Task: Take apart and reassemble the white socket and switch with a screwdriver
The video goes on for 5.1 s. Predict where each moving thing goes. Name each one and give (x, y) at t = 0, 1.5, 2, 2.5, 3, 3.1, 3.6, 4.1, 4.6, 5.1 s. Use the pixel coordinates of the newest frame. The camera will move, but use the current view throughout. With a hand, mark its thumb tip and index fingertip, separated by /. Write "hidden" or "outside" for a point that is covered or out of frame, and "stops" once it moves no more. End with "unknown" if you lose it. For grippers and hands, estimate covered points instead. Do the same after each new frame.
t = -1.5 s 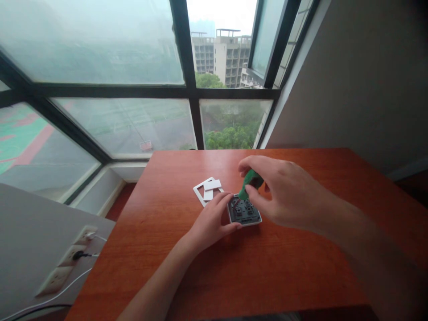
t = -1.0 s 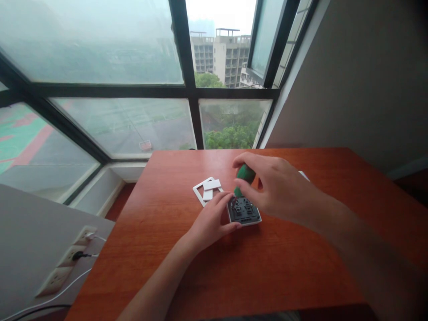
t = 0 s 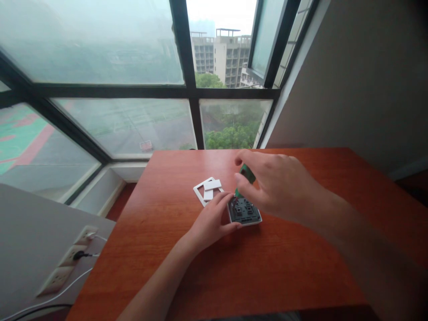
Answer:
right hand: (237, 174)/(241, 168) (239, 178)/(231, 158) (238, 174)/(240, 162) (238, 175)/(236, 161) (237, 174)/(241, 166) (237, 174)/(244, 164) (238, 176)/(236, 162) (234, 181)/(231, 169) (233, 175)/(235, 159) (228, 178)/(228, 165)

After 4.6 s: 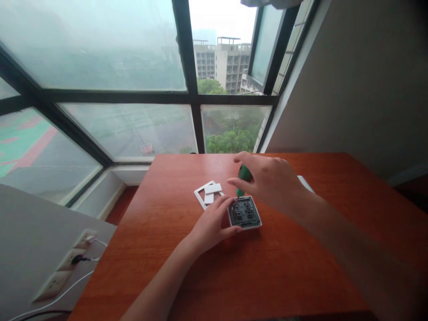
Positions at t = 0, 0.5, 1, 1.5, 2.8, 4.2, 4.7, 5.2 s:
green-handled screwdriver: (243, 183) (240, 185) (242, 185) (246, 186) (247, 186) (260, 194) stops
left hand: (239, 230)/(239, 199) (239, 231)/(239, 200) (240, 231)/(240, 201) (239, 231)/(239, 200) (239, 231)/(239, 199) (205, 200)/(206, 194) (214, 192)/(213, 185) (213, 191)/(214, 185)
right hand: (233, 179)/(236, 163) (228, 182)/(229, 169) (236, 183)/(232, 174) (244, 183)/(236, 169) (244, 184)/(245, 176) (258, 198)/(254, 197) stops

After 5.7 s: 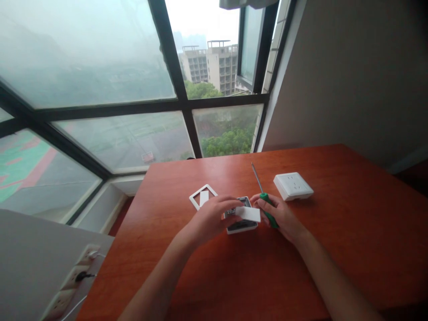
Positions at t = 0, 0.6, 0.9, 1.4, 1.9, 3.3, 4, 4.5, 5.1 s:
green-handled screwdriver: (263, 196) (265, 195) (262, 196) (255, 198) (252, 198) (254, 197) stops
white rocker button: (248, 214) (251, 204) (250, 212) (247, 212) (244, 209) (244, 210) stops
left hand: (240, 217)/(244, 207) (237, 218)/(240, 201) (239, 219)/(242, 205) (243, 221)/(243, 202) (244, 222)/(242, 201) (240, 216)/(240, 202) (240, 213)/(239, 198) (240, 213)/(239, 199) (206, 199)/(205, 192)
right hand: (257, 201)/(253, 204) (253, 205)/(259, 206) (250, 206)/(257, 209) (247, 207)/(252, 208) (246, 205)/(252, 210) (244, 209)/(251, 207) (243, 206)/(251, 207) (243, 202)/(250, 207) (247, 204)/(253, 209)

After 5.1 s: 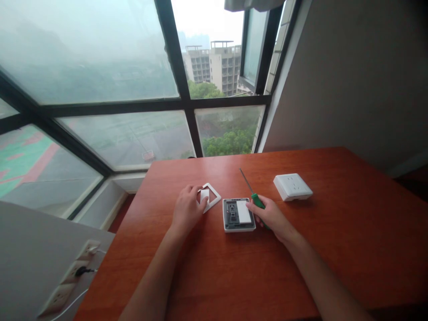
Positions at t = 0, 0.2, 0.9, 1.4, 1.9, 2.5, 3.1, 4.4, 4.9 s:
white rocker button: (205, 195) (206, 196) (209, 195) (217, 193) (230, 207) (232, 212) stops
left hand: (206, 197)/(205, 190) (208, 199)/(206, 192) (214, 199)/(209, 192) (215, 196)/(214, 196) (231, 206)/(228, 210) (229, 214)/(224, 219) (237, 221)/(235, 203) (223, 203)/(224, 196) (214, 207)/(211, 186)

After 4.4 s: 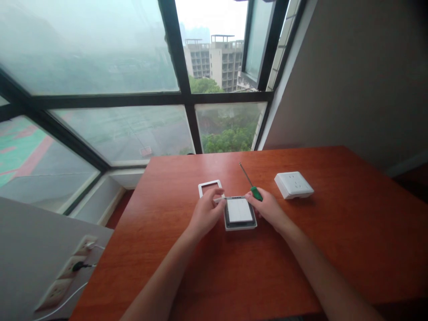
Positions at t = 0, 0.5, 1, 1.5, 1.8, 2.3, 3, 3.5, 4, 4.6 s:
green-handled screwdriver: (254, 190) (261, 192) (262, 192) (265, 191) (265, 192) (257, 197) (254, 196) (254, 197) (261, 194) (254, 201)
white square switch frame: (211, 190) (216, 192) (233, 197) (244, 212) (238, 194) (241, 211) stops
left hand: (223, 200)/(224, 193) (214, 204)/(211, 183) (227, 213)/(228, 187) (233, 219)/(239, 194) (225, 196)/(223, 189) (231, 210)/(228, 207) (226, 205)/(229, 200) (226, 205)/(229, 201) (230, 211)/(228, 190) (236, 234)/(236, 197)
right hand: (246, 195)/(249, 199) (254, 196)/(257, 202) (254, 195)/(255, 202) (255, 197)/(256, 197) (254, 200)/(258, 200) (249, 202)/(247, 197) (248, 199)/(246, 196) (249, 202)/(247, 197) (254, 198)/(252, 198) (251, 206)/(248, 195)

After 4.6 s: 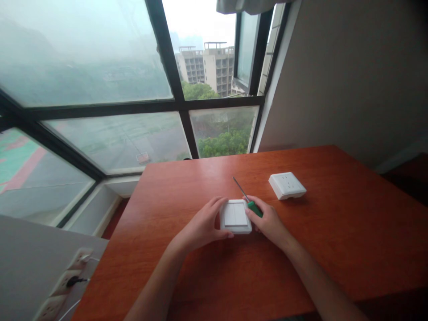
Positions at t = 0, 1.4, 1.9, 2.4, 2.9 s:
green-handled screwdriver: (250, 203) (250, 206) (261, 204) (282, 212) (280, 212)
white switch base with dark mechanism: (235, 218) (235, 218) (240, 213) (261, 191) (266, 189)
white rocker button: (241, 214) (239, 214) (245, 211) (266, 188) (271, 185)
white rocker button: (229, 215) (229, 214) (235, 212) (257, 190) (262, 187)
white square switch frame: (235, 216) (235, 216) (240, 211) (261, 190) (266, 187)
left hand: (232, 237)/(232, 201) (229, 229)/(228, 199) (236, 234)/(231, 197) (262, 208)/(252, 179) (259, 202)/(251, 174)
right hand: (247, 209)/(244, 198) (244, 218)/(243, 199) (256, 210)/(253, 200) (275, 217)/(272, 209) (278, 215)/(272, 212)

